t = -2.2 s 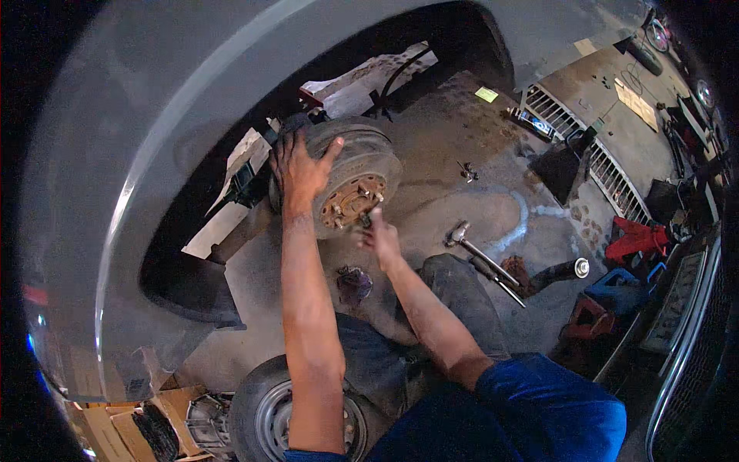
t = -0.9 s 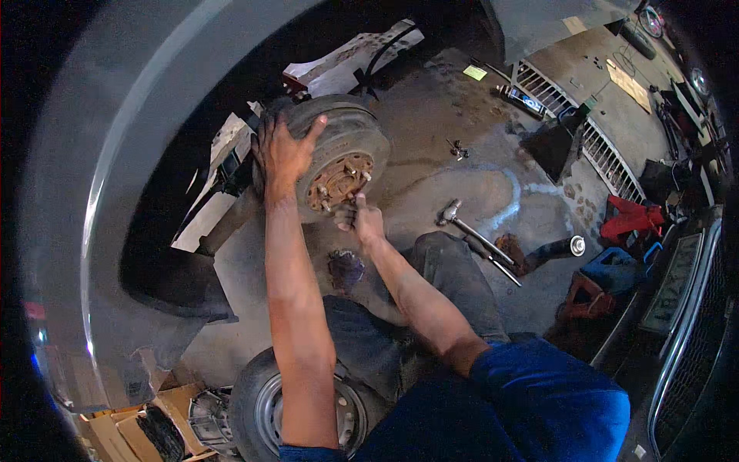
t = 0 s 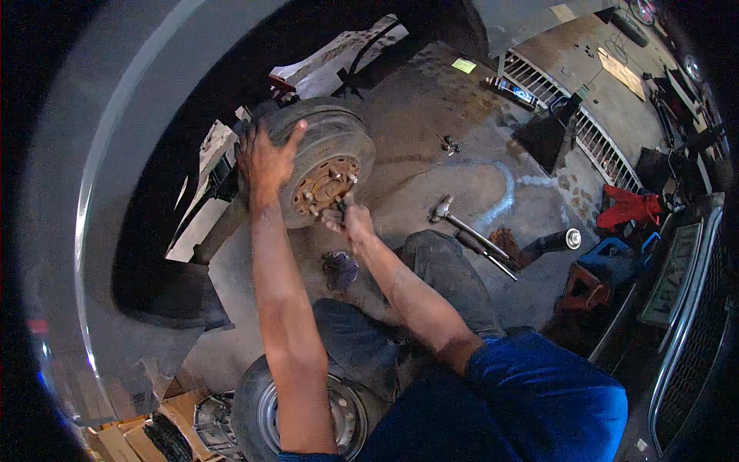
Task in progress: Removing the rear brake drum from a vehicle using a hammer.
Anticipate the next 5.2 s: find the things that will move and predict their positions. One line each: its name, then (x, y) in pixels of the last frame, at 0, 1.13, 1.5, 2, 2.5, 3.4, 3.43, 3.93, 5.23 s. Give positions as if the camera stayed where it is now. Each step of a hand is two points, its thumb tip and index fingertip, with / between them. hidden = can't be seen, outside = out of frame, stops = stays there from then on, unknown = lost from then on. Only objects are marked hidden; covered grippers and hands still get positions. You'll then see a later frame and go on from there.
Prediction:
metal ball-peen hammer: (465, 228) (465, 228) (465, 228) (473, 230) (438, 219) (392, 216) (393, 212) (522, 249) (381, 239)
small dark lug nut: (343, 204) (350, 200) (397, 206) hidden hidden hidden hidden hidden hidden
left hand: (306, 126)/(259, 118) (314, 119)/(265, 112) (288, 133)/(241, 126) (312, 119)/(275, 112) (298, 116)/(270, 112) (305, 122)/(263, 118) (306, 127)/(263, 118) (342, 132)/(288, 122) (341, 110)/(294, 120)
right hand: (338, 197)/(338, 203) (350, 191)/(346, 204) (385, 205)/(390, 203) (459, 224)/(468, 215) (417, 222)/(418, 219) (392, 234)/(395, 228) (396, 227)/(399, 223) (473, 272)/(456, 279) (324, 269)/(323, 282)

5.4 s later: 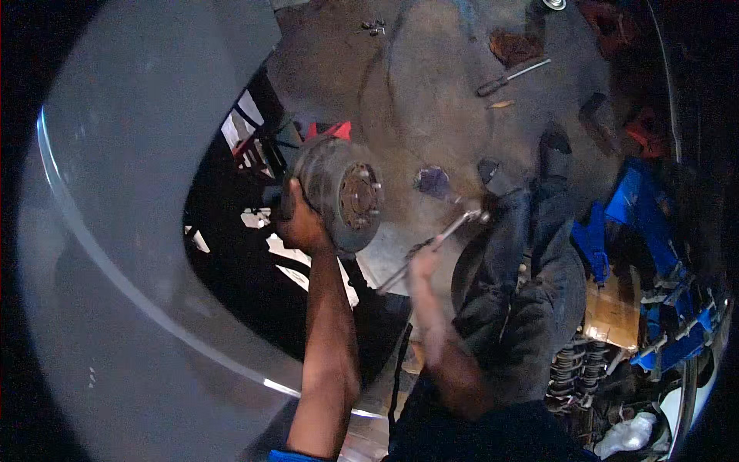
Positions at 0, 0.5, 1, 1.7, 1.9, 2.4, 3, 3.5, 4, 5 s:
metal ball-peen hammer: (442, 238) (425, 235) (394, 237) (434, 204) (618, 240) (512, 204) (595, 230) (481, 231) (431, 248) (404, 272)
left hand: (299, 178)/(288, 206) (296, 181)/(282, 208) (296, 180)/(282, 214) (289, 181)/(272, 209) (279, 187)/(262, 214) (285, 185)/(264, 217) (283, 183)/(269, 215) (267, 197)/(264, 217) (278, 192)/(275, 211) (279, 181)/(290, 204)
right hand: (443, 232)/(431, 239) (425, 236)/(411, 243) (443, 241)/(438, 235) (416, 213)/(410, 221) (605, 223)/(597, 224) (503, 199)/(488, 200) (584, 218)/(568, 217) (453, 227)/(440, 230) (408, 266)/(404, 266) (392, 279)/(386, 282)

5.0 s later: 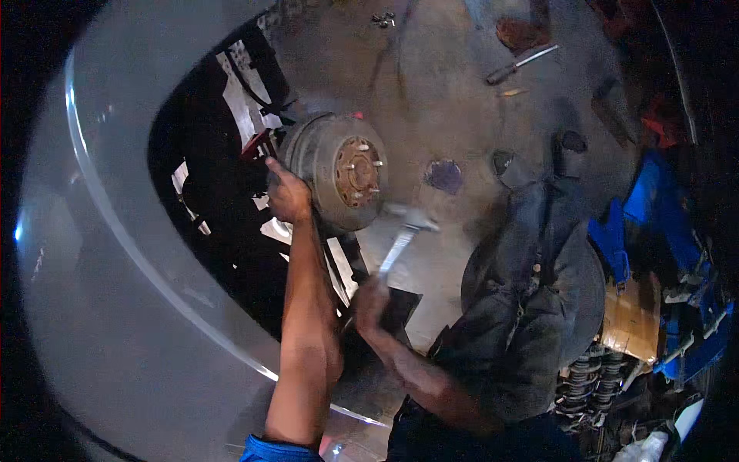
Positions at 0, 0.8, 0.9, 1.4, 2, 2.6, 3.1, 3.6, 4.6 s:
metal ball-peen hammer: (394, 254) (430, 253) (446, 247) (467, 201) (466, 238) (437, 112) (448, 145) stops
left hand: (270, 159)/(283, 188) (273, 158)/(268, 184) (271, 163)/(272, 190) (264, 162)/(273, 193) (271, 166)/(268, 188) (308, 209)/(300, 235) unknown
right hand: (385, 269)/(381, 274) (422, 252)/(411, 263) (441, 243)/(428, 255) (452, 219)/(445, 228) (460, 239)/(448, 248) (474, 131)/(479, 134) (322, 111)/(338, 102) (314, 114)/(323, 107) (295, 135)/(311, 128)

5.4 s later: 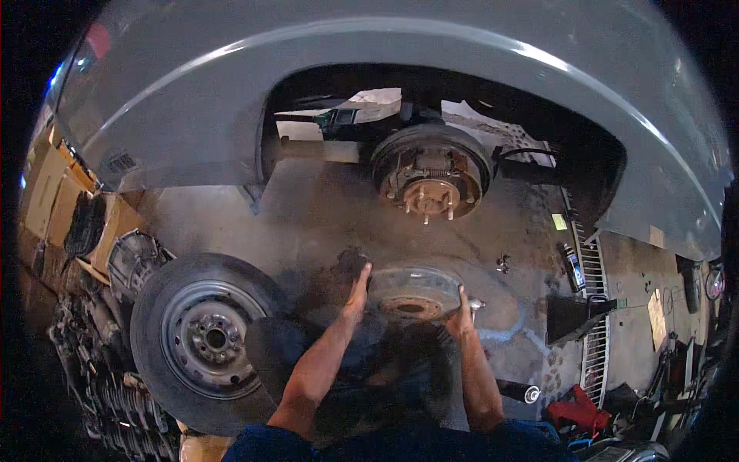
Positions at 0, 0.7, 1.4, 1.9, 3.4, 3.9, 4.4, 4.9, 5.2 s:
rusty gray brake drum: (413, 295) (384, 298) (401, 286) stops
large dark-handled screwdriver: hidden hidden (446, 363) (509, 314) (465, 205) (466, 209) (444, 235) (447, 201) (454, 212)
left hand: (366, 264)/(367, 271) (377, 285)/(371, 284) (377, 322)/(374, 299) (388, 221)/(380, 215) (426, 199)/(428, 179) (427, 194)/(431, 177) (423, 209)/(429, 185) (422, 193)/(425, 180) (424, 193)/(427, 182)
right hand: (463, 285)/(442, 286) (417, 308)/(405, 312) (445, 372)/(448, 369) (494, 309)/(493, 309) (443, 202)/(448, 186) (443, 190)/(447, 181) (432, 218)/(436, 205) (431, 185)/(436, 173) (435, 196)/(444, 186)

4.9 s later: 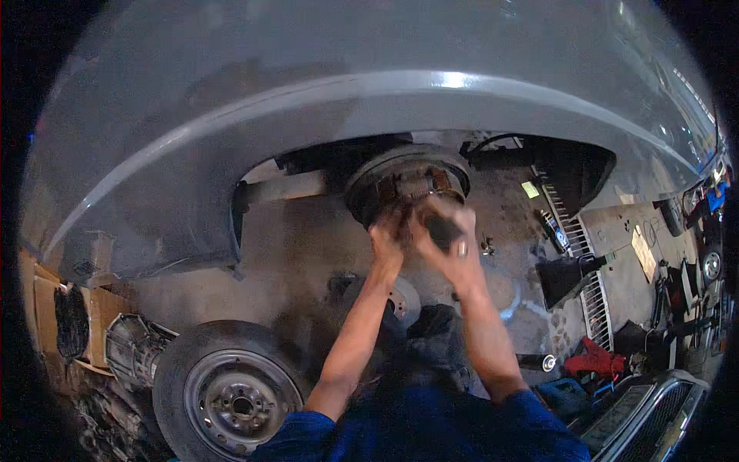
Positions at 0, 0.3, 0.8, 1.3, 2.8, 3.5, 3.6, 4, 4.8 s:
large dark-handled screwdriver: (435, 224) (444, 232) (435, 224) (422, 278) (431, 264) (430, 255) (436, 247) (431, 190) (433, 251)
left hand: (404, 216)/(405, 202) (407, 216)/(406, 204) (400, 214)/(402, 202) (408, 229)/(408, 216) (354, 236)/(375, 233) (367, 279)/(355, 273) (374, 279)/(362, 273) (368, 277)/(357, 273) (369, 280)/(356, 274)
right hand: (422, 220)/(425, 206) (426, 227)/(433, 215) (424, 223)/(427, 211) (416, 269)/(419, 255) (419, 262)/(425, 246) (419, 249)/(422, 228) (424, 245)/(427, 224) (423, 199)/(428, 191) (423, 243)/(425, 226)

